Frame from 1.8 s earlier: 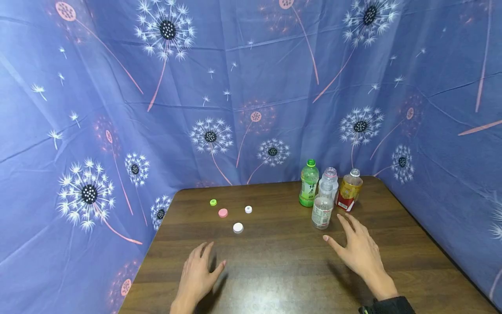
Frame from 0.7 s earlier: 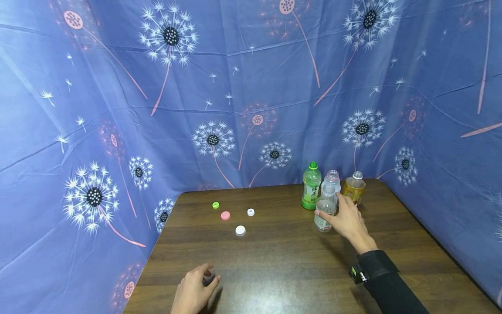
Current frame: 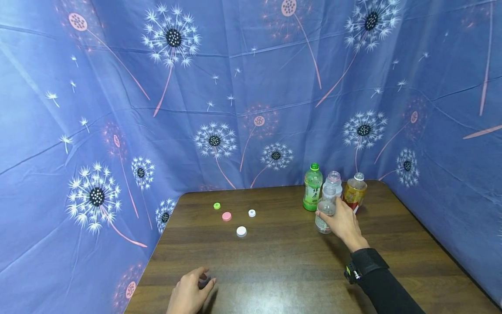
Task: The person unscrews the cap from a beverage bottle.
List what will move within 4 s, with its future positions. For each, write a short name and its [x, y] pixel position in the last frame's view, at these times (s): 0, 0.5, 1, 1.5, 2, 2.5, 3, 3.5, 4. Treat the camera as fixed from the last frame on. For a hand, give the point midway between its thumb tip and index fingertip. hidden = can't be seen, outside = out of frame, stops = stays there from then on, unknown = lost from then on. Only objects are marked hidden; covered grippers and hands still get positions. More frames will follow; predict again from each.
clear wide-mouth plastic bottle: [325, 212] [323, 211] [311, 215] [295, 230] [286, 250] [282, 270] [284, 274] stops
left hand: [212, 281] [213, 279] [213, 278] [221, 273] [236, 268] [246, 255] [248, 239] stops
right hand: [330, 208] [325, 206] [312, 211] [295, 226] [282, 250] [278, 267] [279, 272] stops

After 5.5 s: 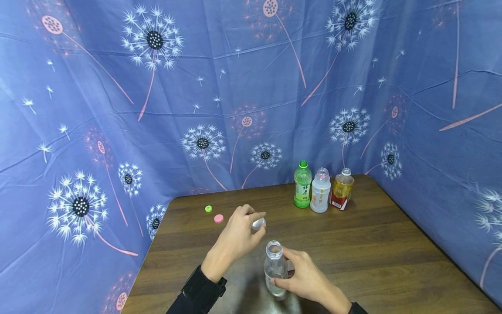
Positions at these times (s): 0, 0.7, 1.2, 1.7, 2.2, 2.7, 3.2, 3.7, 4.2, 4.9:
large white bottle cap: [258, 224] [272, 246] stops
left hand: [266, 222] [283, 245] [283, 250] [281, 256] [286, 251] [283, 253] [284, 256] [281, 251] stops

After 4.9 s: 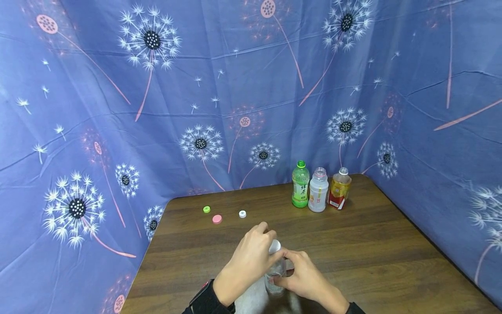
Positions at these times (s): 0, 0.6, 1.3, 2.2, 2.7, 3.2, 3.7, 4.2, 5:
clear wide-mouth plastic bottle: [275, 271] [275, 271] [287, 255] [338, 211] [362, 207] [372, 208] stops
large white bottle cap: [275, 247] [272, 246] [289, 230] [346, 190] [370, 186] [379, 187] stops
left hand: [281, 250] [283, 250] [263, 252] [231, 263] [222, 272] [222, 272] [222, 272] [219, 273] [216, 273]
right hand: [270, 273] [270, 272] [286, 249] [342, 208] [366, 202] [378, 204] [383, 200] [385, 181] [309, 165]

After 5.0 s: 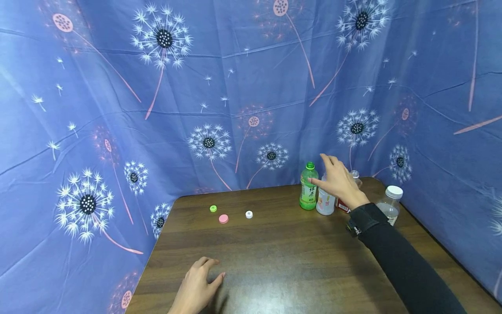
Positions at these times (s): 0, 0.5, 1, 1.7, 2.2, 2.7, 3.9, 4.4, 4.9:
green plastic bottle: [308, 187] [308, 187] [308, 188] [307, 183] [302, 178] [305, 182] [296, 212] [287, 241] [283, 263]
left hand: [223, 274] [221, 275] [219, 279] [221, 281] [222, 280] [222, 278] [232, 268] [239, 267] [241, 268]
right hand: [319, 167] [305, 169] [307, 171] [308, 170] [307, 167] [308, 170] [297, 202] [286, 233] [282, 255]

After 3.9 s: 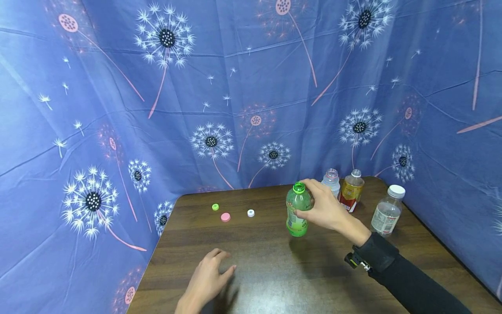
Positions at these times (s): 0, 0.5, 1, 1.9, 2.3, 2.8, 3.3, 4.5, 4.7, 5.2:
green plastic bottle: [297, 211] [288, 240] [284, 262] stops
green bottle cap: [215, 207] [215, 207] [215, 207] [215, 207] [215, 206] [216, 206] hidden [230, 207] [237, 204] [262, 209]
left hand: [233, 266] [240, 265] [242, 266] [234, 222] [226, 209] [220, 213] [223, 211] [235, 208] [242, 204] [270, 211]
right hand: [298, 201] [287, 231] [283, 254] stops

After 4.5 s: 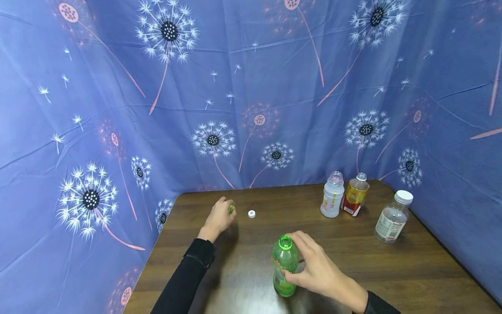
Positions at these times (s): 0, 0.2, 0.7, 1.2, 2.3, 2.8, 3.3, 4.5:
green bottle cap: [231, 208] [238, 206] [265, 213] [286, 234] [289, 245] stops
left hand: [235, 209] [243, 206] [272, 214] [293, 237] [293, 247] stops

